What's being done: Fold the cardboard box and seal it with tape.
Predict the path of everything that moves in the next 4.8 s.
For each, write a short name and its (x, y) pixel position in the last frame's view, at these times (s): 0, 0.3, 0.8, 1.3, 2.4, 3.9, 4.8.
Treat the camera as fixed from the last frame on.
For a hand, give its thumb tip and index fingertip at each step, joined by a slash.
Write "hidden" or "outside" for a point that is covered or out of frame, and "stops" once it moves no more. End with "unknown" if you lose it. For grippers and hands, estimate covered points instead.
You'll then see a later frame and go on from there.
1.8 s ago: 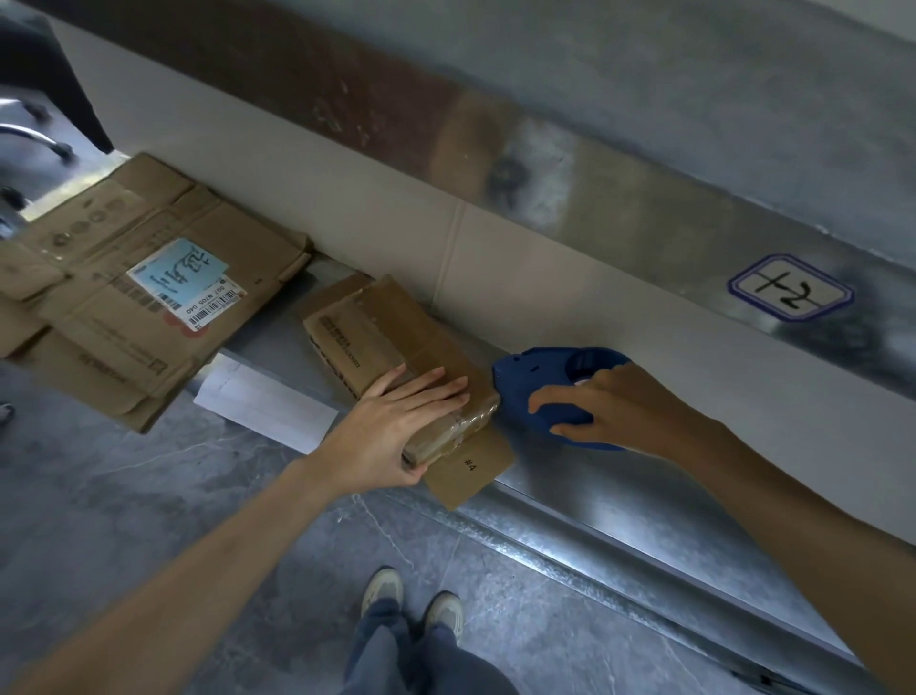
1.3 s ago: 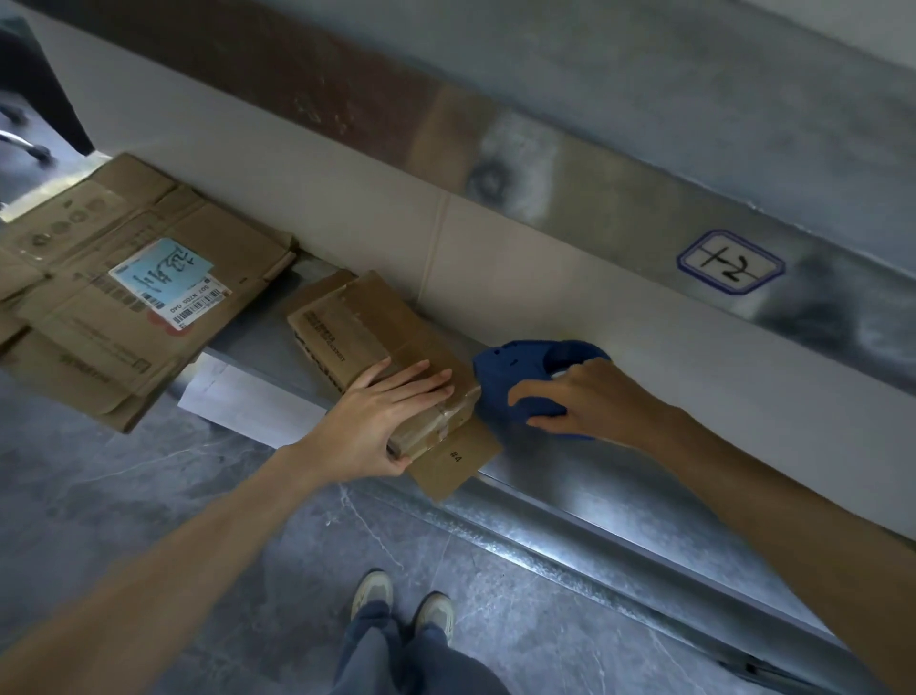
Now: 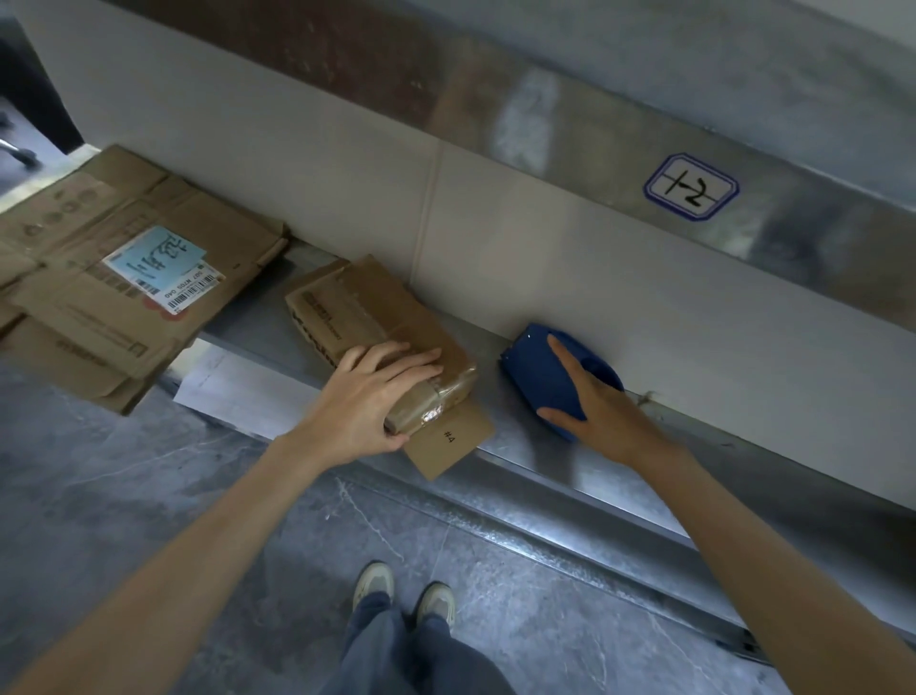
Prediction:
left hand: (413, 438)/(437, 358) (426, 434)/(429, 361) (434, 410)/(419, 364) (413, 422)/(411, 371) (393, 424)/(410, 369) (421, 419)/(400, 359) (431, 403)/(403, 361)
right hand: (539, 411)/(555, 336) (547, 388)/(567, 317) (448, 407)/(436, 348) (467, 377)/(437, 350) (466, 364)/(445, 349) (462, 387)/(433, 342) (434, 392)/(430, 344)

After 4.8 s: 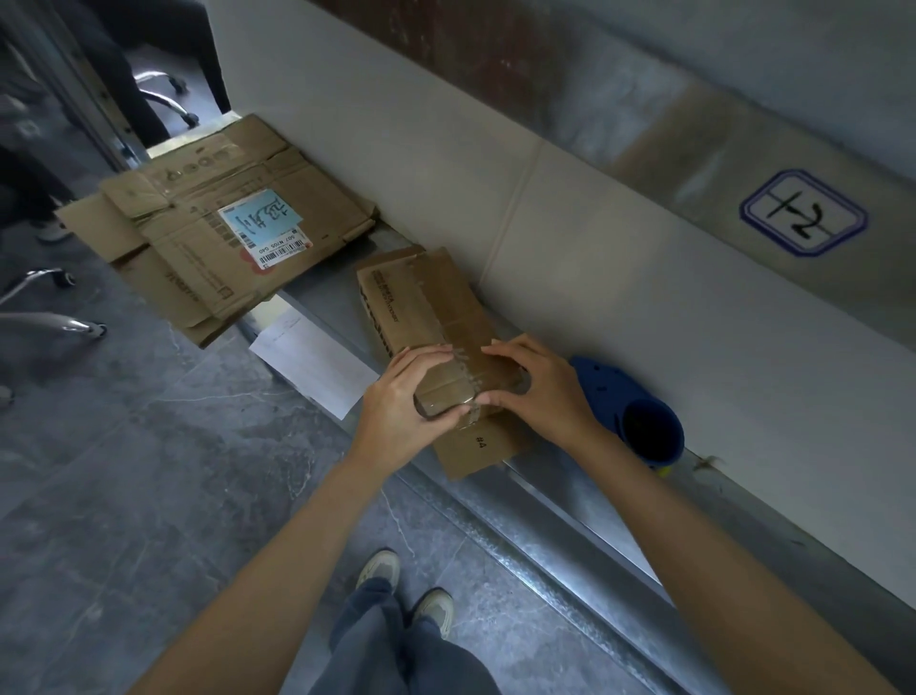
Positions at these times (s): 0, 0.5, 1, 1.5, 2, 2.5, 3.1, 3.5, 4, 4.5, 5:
small brown cardboard box: (437, 344) (437, 344) (433, 340) (419, 335) (421, 334) (419, 331) (413, 342) (389, 328) (348, 337) (364, 354) (436, 351)
left hand: (469, 406)/(452, 357) (464, 410)/(453, 355) (389, 343)/(411, 276) (386, 347)/(390, 299) (406, 331)/(421, 281) (403, 330)/(421, 277) (391, 336)/(404, 278) (357, 322)/(373, 267) (311, 339)/(313, 291) (343, 368)/(312, 349) (466, 418)/(425, 365)
right hand: (475, 396)/(483, 348) (479, 387)/(483, 342) (481, 384)/(493, 343) (459, 353)/(499, 334) (457, 346)/(517, 334) (447, 345)/(502, 329) (419, 406)/(489, 368) (437, 392)/(478, 318) (426, 370)/(433, 302) (414, 400)/(429, 343) (510, 384)/(492, 342)

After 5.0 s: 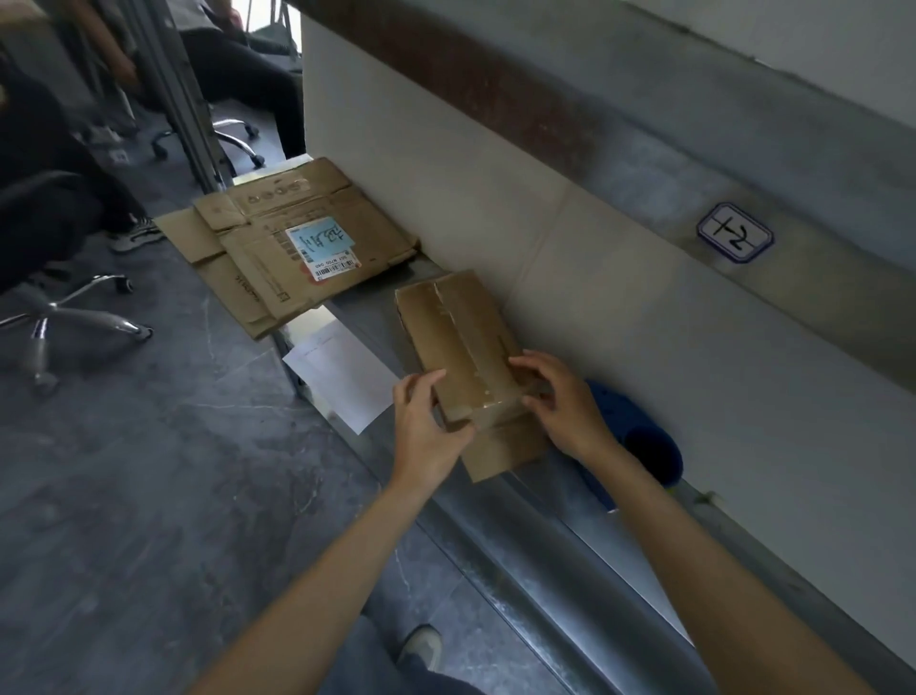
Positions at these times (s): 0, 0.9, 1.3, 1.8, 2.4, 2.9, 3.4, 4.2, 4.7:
small brown cardboard box: (461, 361) (472, 357) (473, 357) (474, 359) (473, 359) (472, 346) stops
blue tape dispenser: (630, 440) (598, 447) (614, 442) (613, 436) (615, 441) (579, 437) (563, 447) (559, 447) (554, 454)
left hand: (481, 424)/(450, 372) (488, 407)/(469, 356) (493, 421)/(480, 364) (487, 425)/(481, 373) (481, 421)/(475, 375) (508, 392)/(520, 358) (496, 407)/(524, 399) (493, 406)/(520, 396) (488, 411)/(516, 402)
right hand: (524, 398)/(511, 359) (592, 416)/(588, 376) (587, 461)/(613, 401) (596, 465)/(611, 383) (593, 436)/(608, 377) (568, 457)/(560, 399) (559, 471)/(540, 411) (557, 472)/(543, 412) (550, 476)/(534, 414)

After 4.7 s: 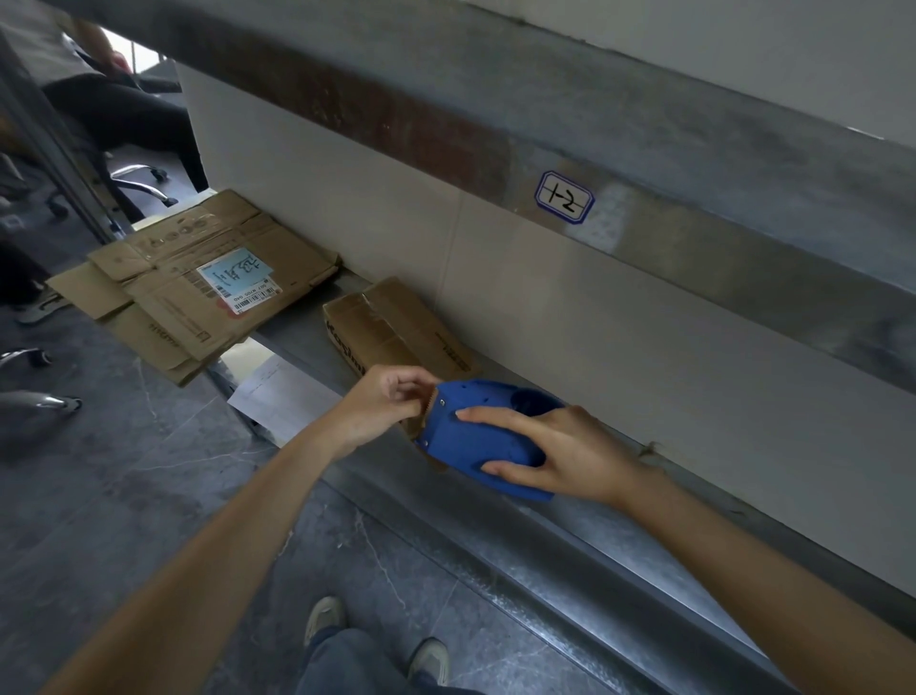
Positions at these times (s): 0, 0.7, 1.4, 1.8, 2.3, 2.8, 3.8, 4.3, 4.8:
blue tape dispenser: (494, 437) (530, 439) (516, 429) (516, 423) (508, 424) (505, 423) (538, 436) (543, 446) (545, 453)
left hand: (426, 409)/(450, 395) (405, 393)/(420, 386) (423, 392)/(419, 421) (463, 429)/(465, 401) (475, 423)/(473, 392) (462, 410)/(470, 396) (415, 379)/(415, 377) (417, 385)/(419, 383) (416, 407)/(420, 399)
right hand: (487, 458)/(462, 402) (524, 455)/(507, 400) (512, 443)/(500, 383) (514, 432)/(509, 371) (511, 435)/(505, 376) (508, 435)/(499, 374) (541, 448)/(519, 387) (543, 457)/(525, 397) (543, 463)/(521, 403)

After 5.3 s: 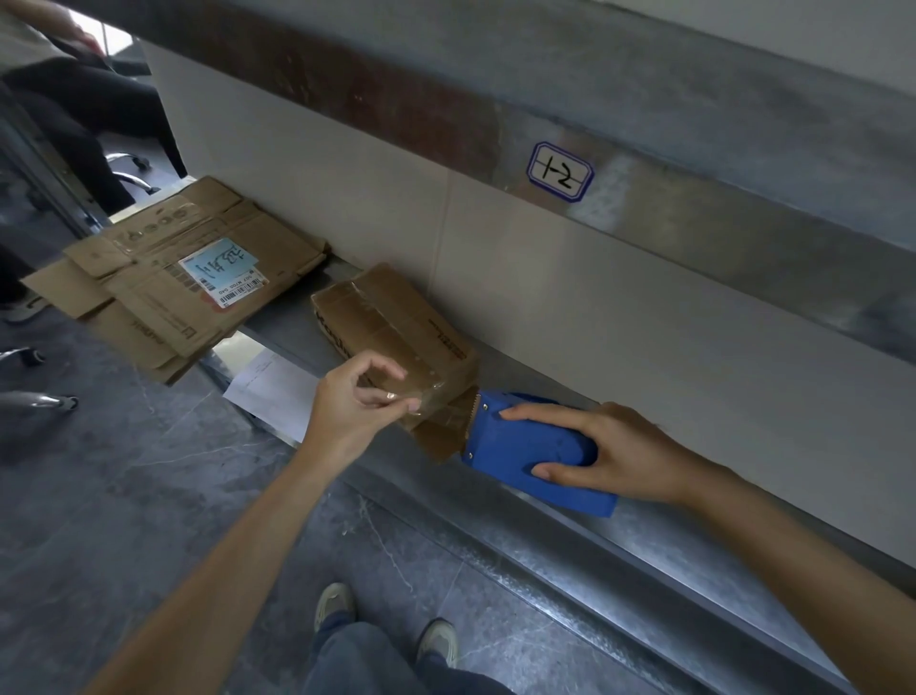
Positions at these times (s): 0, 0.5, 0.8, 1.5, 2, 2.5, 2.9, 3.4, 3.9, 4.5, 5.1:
small brown cardboard box: (395, 344) (395, 344) (395, 344) (395, 344) (395, 344) (388, 337) (382, 325) (377, 322) (371, 317) (372, 332) (368, 334)
blue tape dispenser: (541, 451) (539, 442) (534, 441) (557, 428) (555, 427) (552, 420) (552, 416) (552, 412) (551, 395) (525, 398) (524, 384)
left hand: (417, 405)/(402, 384) (415, 410)/(418, 384) (409, 401)/(412, 383) (370, 411)/(373, 379) (382, 407)/(389, 376) (384, 400)/(392, 372) (408, 401)/(393, 380) (389, 394)/(392, 376) (421, 433)/(412, 361) (409, 423)/(440, 364) (393, 429)/(428, 369)
right hand: (534, 465)/(505, 407) (527, 463)/(499, 402) (522, 472)/(494, 400) (547, 453)/(518, 397) (545, 448)/(520, 391) (544, 436)/(522, 379) (543, 437)/(519, 380) (546, 438)/(524, 379) (539, 433)/(512, 374) (519, 433)/(489, 383) (524, 417)/(493, 366)

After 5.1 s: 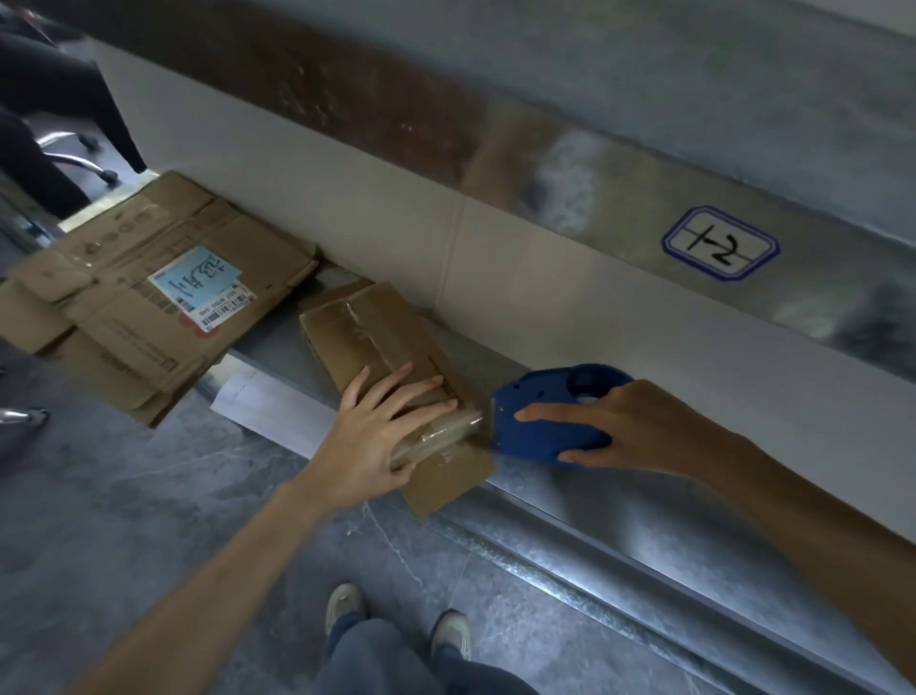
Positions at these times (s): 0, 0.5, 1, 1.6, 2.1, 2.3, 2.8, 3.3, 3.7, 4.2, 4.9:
blue tape dispenser: (561, 414) (567, 400) (538, 393) (544, 393) (567, 411) (567, 409) (555, 420) (578, 410) stops
left hand: (412, 462)/(449, 396) (412, 462)/(449, 395) (414, 460)/(448, 393) (410, 461)/(449, 395) (413, 463)/(449, 394) (412, 464)/(445, 393) (419, 464)/(427, 401) (425, 446)/(418, 405) (398, 443)/(405, 405) (394, 451)/(401, 406) (398, 442)/(402, 408)
right hand: (562, 451)/(525, 396) (557, 420)/(526, 369) (526, 445)/(493, 384) (521, 412)/(514, 361) (538, 437)/(556, 368) (537, 439)/(559, 365) (523, 423)/(533, 356) (443, 435)/(430, 377) (445, 422)/(431, 378) (471, 407)/(436, 379) (455, 408)/(434, 379)

